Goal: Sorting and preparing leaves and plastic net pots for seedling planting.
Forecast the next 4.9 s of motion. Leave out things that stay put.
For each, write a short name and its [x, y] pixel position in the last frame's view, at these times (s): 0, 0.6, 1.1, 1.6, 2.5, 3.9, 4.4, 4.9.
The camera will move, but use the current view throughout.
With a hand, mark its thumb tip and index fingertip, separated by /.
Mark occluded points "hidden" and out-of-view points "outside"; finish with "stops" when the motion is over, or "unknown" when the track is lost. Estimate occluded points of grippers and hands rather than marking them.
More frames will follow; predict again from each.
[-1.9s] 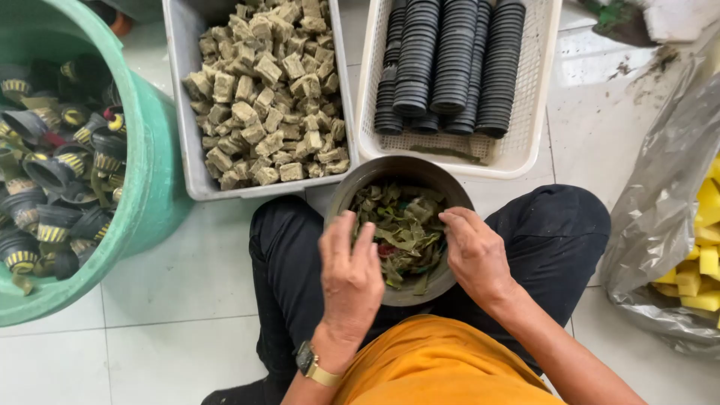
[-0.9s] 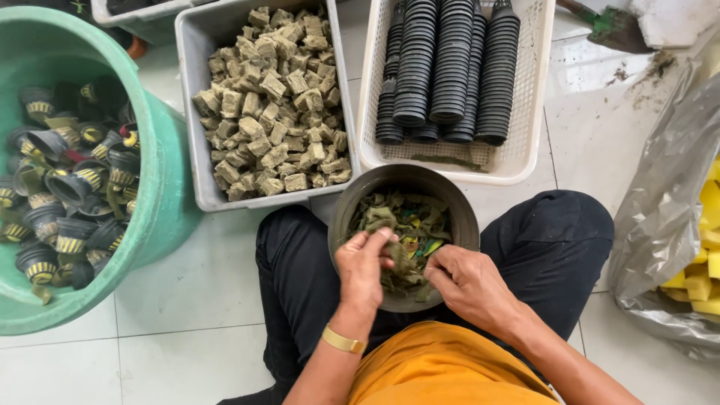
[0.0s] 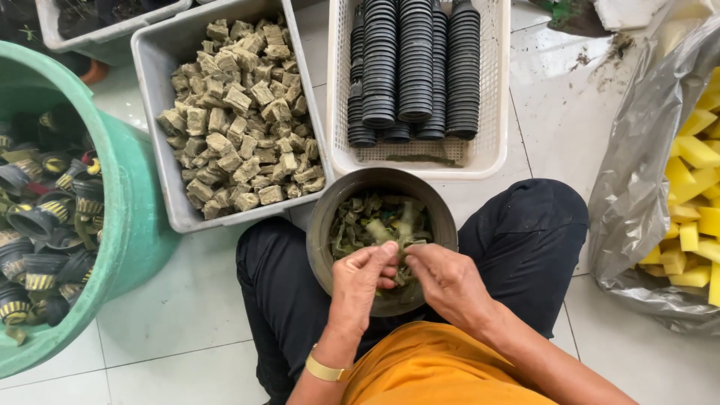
olive green leaf-like strip: [404, 232] [393, 245] [427, 210] [398, 248] hidden [352, 261] [344, 263] [372, 254]
left hand: [384, 246]/[394, 252] [396, 265]/[394, 260] [386, 278]/[379, 274] [389, 269]/[389, 261] [361, 267]/[362, 256] [360, 264]/[358, 265] [354, 268]/[355, 268] [378, 273]/[382, 265]
right hand: [412, 261]/[410, 250] [405, 254]/[403, 250] [450, 228]/[444, 225] [409, 248]/[414, 242] [431, 142]/[433, 129] [391, 113]/[400, 74] [450, 110]/[450, 100] [382, 270]/[375, 240]

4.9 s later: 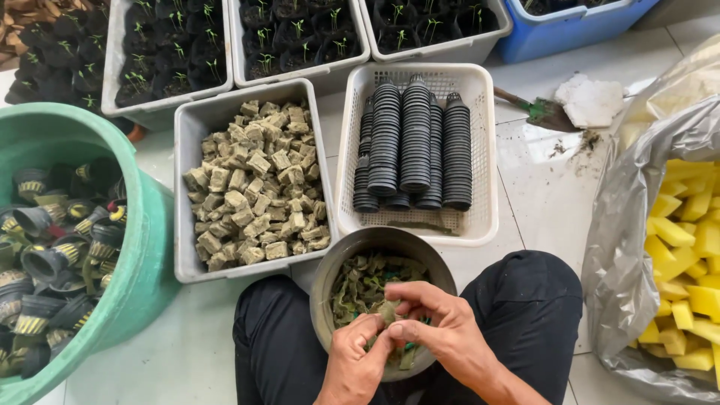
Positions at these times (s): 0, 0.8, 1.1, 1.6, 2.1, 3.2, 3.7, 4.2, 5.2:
olive green leaf-like strip: [387, 312] [419, 296] [399, 307] [395, 325] [384, 323] [377, 312] [376, 311] [382, 301] [376, 305]
left hand: [393, 331]/[396, 323] [386, 314]/[380, 290] [391, 307]/[391, 299] [386, 312]/[387, 306] [375, 317]/[376, 319] [382, 315]/[381, 310] [387, 319]/[392, 314] [370, 312]/[387, 301] [365, 315]/[380, 299]
right hand: [397, 327]/[391, 297] [432, 281]/[424, 276] [407, 303]/[401, 298] [400, 313]/[400, 306] [415, 297]/[419, 297] [386, 313]/[384, 302] [393, 317]/[383, 300] [409, 283]/[406, 276] [401, 311]/[402, 302]

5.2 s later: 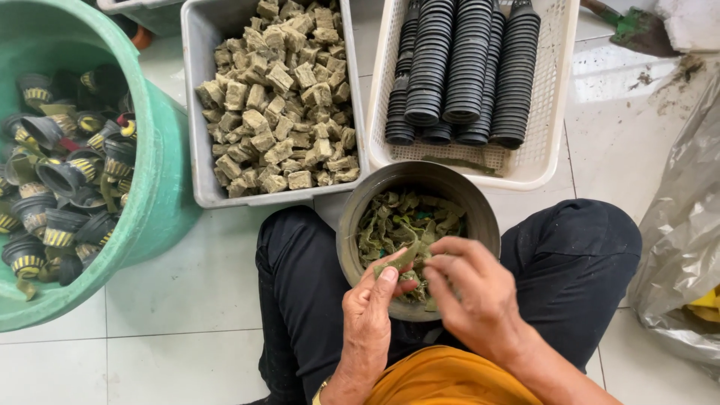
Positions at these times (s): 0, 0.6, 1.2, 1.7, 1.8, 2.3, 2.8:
olive green leaf-like strip: [399, 259] [394, 255] [403, 268] [427, 281] [421, 293] [419, 287] [420, 306]
left hand: [386, 269]/[404, 252] [376, 269]/[398, 253] [385, 277]/[407, 260] [415, 279]/[421, 256] [420, 279]/[416, 259] [419, 284]/[417, 263] [427, 298]/[431, 273]
right hand: [429, 269]/[432, 261] [454, 247]/[460, 242] [440, 253]/[443, 251] [444, 267]/[429, 243] [434, 272]/[422, 247] [440, 268]/[430, 240] [436, 267]/[442, 265]

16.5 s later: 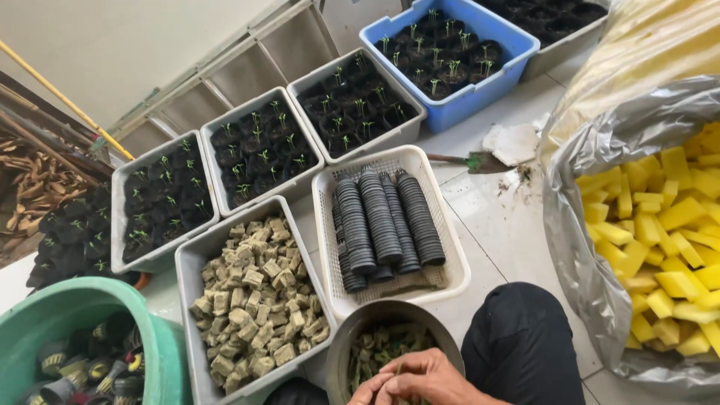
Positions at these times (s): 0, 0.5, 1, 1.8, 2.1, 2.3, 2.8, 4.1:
olive green leaf-like strip: hidden [423, 371] [365, 379] outside outside outside outside outside
right hand: [396, 380]/[385, 374] [434, 320]/[428, 318] outside [396, 402]/[387, 390] [397, 400]/[399, 399] [395, 400]/[397, 400] [405, 380]/[402, 385] [395, 389]/[397, 387]

